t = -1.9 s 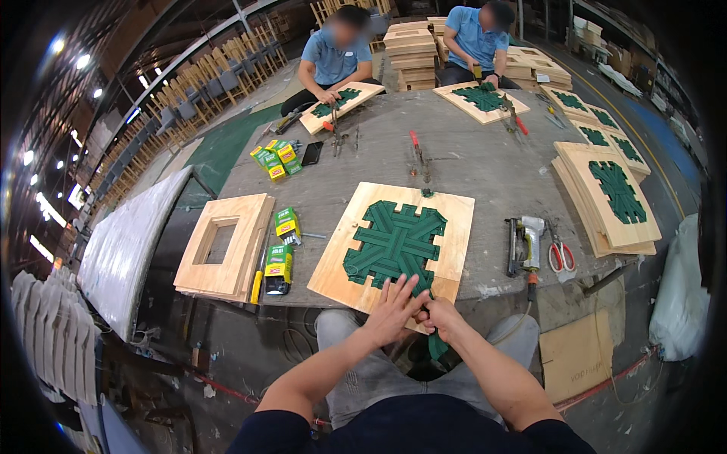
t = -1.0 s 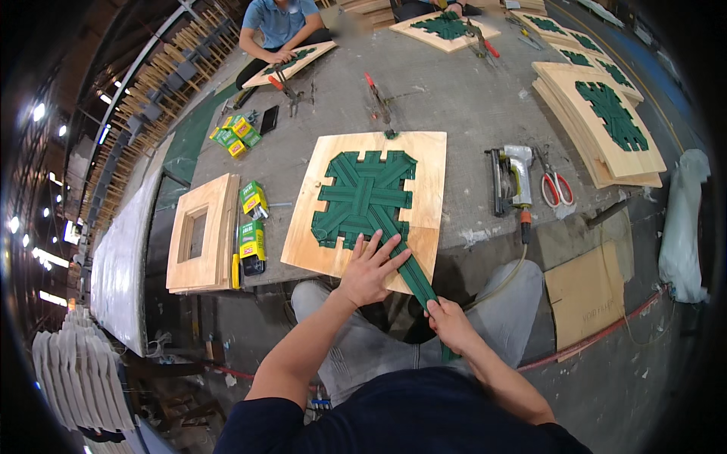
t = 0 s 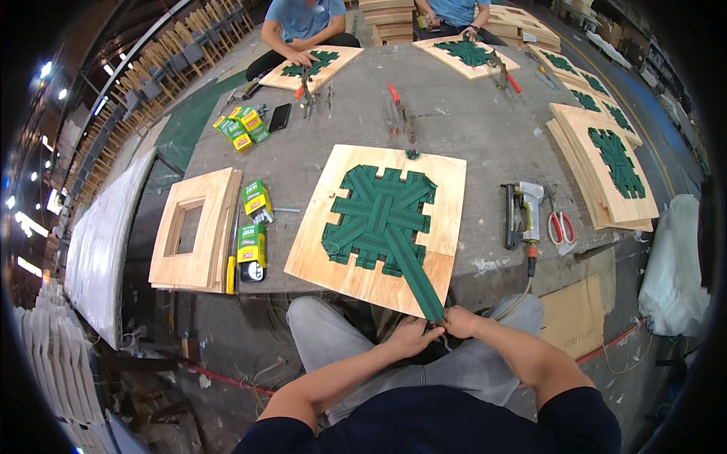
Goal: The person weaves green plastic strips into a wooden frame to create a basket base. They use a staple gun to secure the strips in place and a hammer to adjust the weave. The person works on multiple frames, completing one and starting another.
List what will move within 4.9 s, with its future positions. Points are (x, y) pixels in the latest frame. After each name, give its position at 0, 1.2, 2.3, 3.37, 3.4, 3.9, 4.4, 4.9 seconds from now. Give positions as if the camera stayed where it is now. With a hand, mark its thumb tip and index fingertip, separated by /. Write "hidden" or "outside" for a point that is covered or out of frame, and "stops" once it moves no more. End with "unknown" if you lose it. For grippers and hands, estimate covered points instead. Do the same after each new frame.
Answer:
green webbing strap: (427, 297) (426, 291) (434, 297) (428, 295) (422, 290) (394, 287) stops
pneumatic staple gun: (524, 212) (524, 211) (443, 284) (465, 287) (463, 287) (447, 284) (438, 286) (437, 286)
left hand: (437, 330)/(431, 312) (445, 307)/(447, 296) (450, 306)/(444, 297) (436, 297)/(446, 312) (428, 285)/(437, 300) (400, 228)/(408, 239) stops
right hand: (434, 323)/(433, 323) (525, 202)/(531, 200) (427, 287)/(433, 283) (450, 283)/(452, 277) (449, 284)/(452, 277) (430, 282)/(435, 277) (423, 286)/(431, 281) (423, 282)/(431, 277)

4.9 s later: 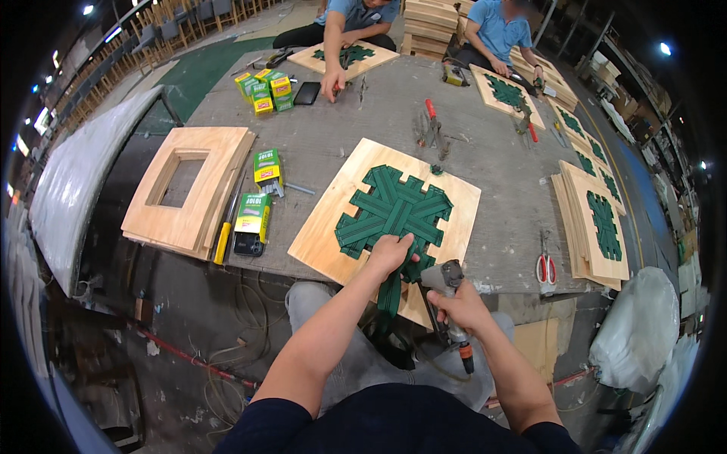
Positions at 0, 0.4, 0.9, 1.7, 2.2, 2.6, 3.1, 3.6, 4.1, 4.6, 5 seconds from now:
green webbing strap: (391, 291) (389, 283) (385, 285) (395, 286) (391, 291) (404, 287) (363, 269) (363, 273) (363, 275) (360, 278) (372, 290)
pneumatic staple gun: (445, 297) (507, 267) (514, 257) stops
red-handled scissors: (544, 262) (544, 262) (544, 263) (477, 283) (451, 277) (444, 280) (551, 253) stops
red-handled toggle clamp: (433, 126) (433, 126) (433, 126) (433, 126) (433, 126) (433, 126) (433, 126) (433, 126) (432, 119) (442, 112) (442, 112)
left hand: (413, 234)/(414, 248) (411, 234)/(411, 247) (410, 241)/(411, 249) (420, 240)/(424, 254) (423, 252)/(425, 264) (416, 248)/(424, 242) (388, 207)/(385, 201) (389, 224)/(379, 219) (390, 226)/(379, 225) (388, 216)/(378, 216) (387, 227)/(383, 221)
right hand: (431, 291)/(436, 288) (512, 239)/(507, 246) (540, 266)/(547, 262) (478, 300)/(482, 273) (456, 286)/(452, 272) (452, 288)/(449, 267) (553, 246)/(559, 237) (449, 118)/(452, 117) (431, 70)/(429, 83) (469, 251)/(467, 257) (427, 312)/(417, 314)

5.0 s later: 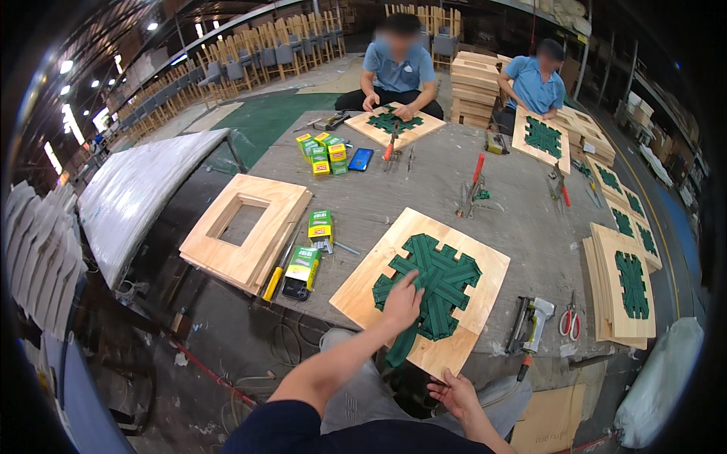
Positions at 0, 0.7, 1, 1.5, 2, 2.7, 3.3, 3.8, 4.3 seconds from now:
wooden frame with woven green webbing: (426, 287) (464, 298) (483, 293) (496, 310) (534, 326) (648, 288) (632, 286) stops
green webbing strap: (401, 344) (397, 365) (419, 362) (436, 404) (398, 388) (409, 388) (438, 363) (417, 302) (409, 310)
left hand: (422, 290)/(419, 285) (389, 335)/(409, 339) (416, 330)/(432, 331) (450, 383)/(458, 382) (413, 383)/(420, 379) (417, 370)/(425, 371) (440, 371)/(450, 357) (318, 283)/(310, 264) (282, 250)/(263, 229)
right hand: (448, 370)/(440, 371) (529, 364)/(522, 354) (547, 353)/(539, 343) (491, 358)/(485, 347) (545, 385)/(546, 369) (653, 333)/(644, 330) (430, 382)/(432, 369) (409, 307)/(418, 312) (406, 314)/(416, 316)

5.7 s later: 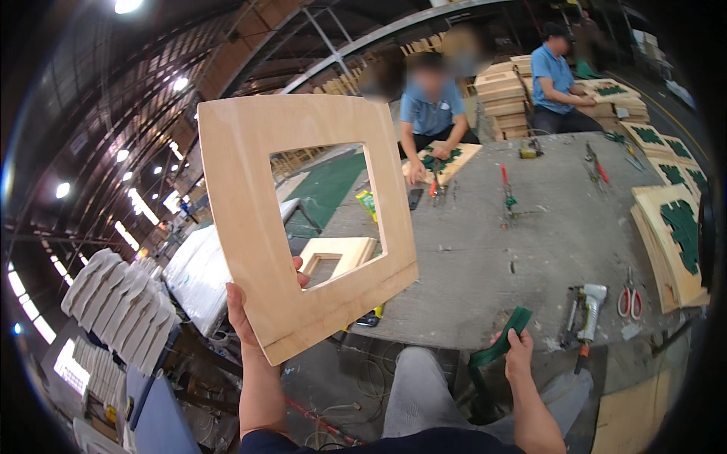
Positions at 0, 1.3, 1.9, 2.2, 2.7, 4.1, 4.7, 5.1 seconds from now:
green webbing strap: (508, 335) (530, 333) (536, 358) (481, 375) (490, 402) (517, 393) stops
bare wooden frame with square opening: (318, 216) (474, 260) (475, 273) (403, 260) (463, 301) (497, 300) (501, 297) (503, 295)
left hand: (226, 282)/(277, 250) (503, 357)/(493, 319) (497, 373)/(497, 334) (319, 323)/(372, 295) (389, 312)/(424, 312) (446, 371)/(450, 336) (457, 368)/(458, 333) (461, 367)/(462, 332)
right hand: (514, 325)/(508, 326) (537, 319)/(530, 308) (538, 330)/(533, 317) (494, 360)/(477, 355) (505, 374)/(498, 372) (531, 363)/(530, 363) (542, 360)/(540, 358) (539, 363)/(535, 363)

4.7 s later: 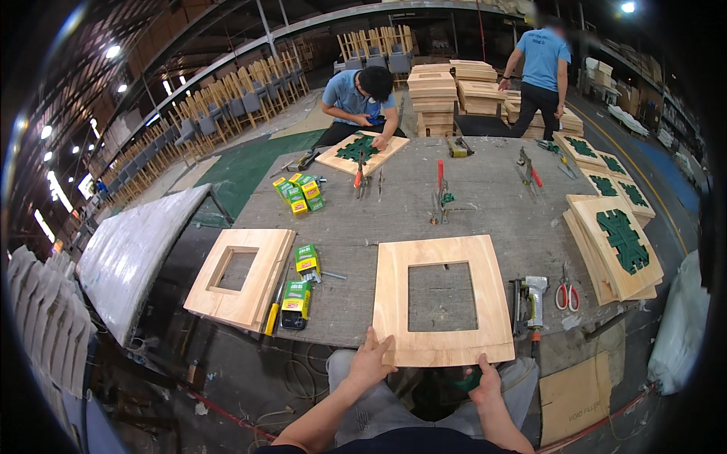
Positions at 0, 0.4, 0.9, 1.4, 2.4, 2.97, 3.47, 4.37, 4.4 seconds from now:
green webbing strap: (469, 380) (466, 384) (459, 383) (373, 337) (382, 325) (377, 322) (379, 323) (385, 331) (387, 331)
red-handled toggle clamp: (441, 192) (441, 192) (441, 192) (441, 192) (442, 185) (455, 219) (442, 204) stops
bare wooden frame with square opening: (442, 297) (444, 296) (449, 294) (449, 294) (445, 283) (440, 275) (441, 285) (451, 294) (452, 294)
left hand: (396, 370)/(393, 334) (401, 367)/(397, 333) (419, 372)/(419, 357) (376, 314)/(382, 311) (391, 300)/(385, 282) (389, 304)/(384, 288) (388, 299)/(383, 281) (398, 311)/(397, 299) (401, 312)/(401, 302)
right hand: (483, 353)/(480, 352) (481, 357)/(476, 357) (458, 374)/(450, 375) (454, 380)/(451, 374) (444, 159)/(445, 150) (422, 174)/(430, 171) (481, 223)/(479, 222) (488, 331)/(492, 321) (490, 330)/(494, 321)

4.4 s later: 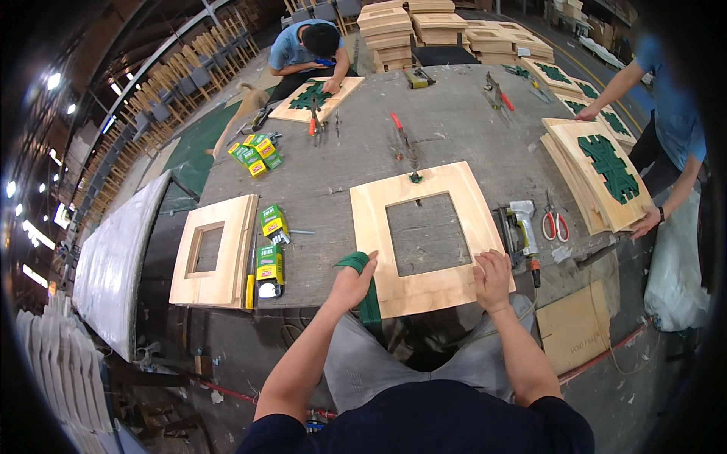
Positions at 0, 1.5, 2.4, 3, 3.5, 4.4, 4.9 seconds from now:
green webbing strap: (363, 284) (424, 303) (420, 302) (427, 305) (430, 291) (412, 256) (414, 257)
left hand: (374, 262)/(372, 251) (416, 296)/(419, 299) (423, 305)/(418, 294) (423, 301)/(421, 295) (432, 321)/(437, 315) (404, 244)/(401, 229) (408, 223)/(400, 203)
right hand: (473, 269)/(475, 258) (437, 301)/(439, 292) (436, 300)/(436, 296) (434, 299)/(436, 292) (435, 260)/(437, 257) (401, 198)/(402, 196) (401, 198)/(403, 196)

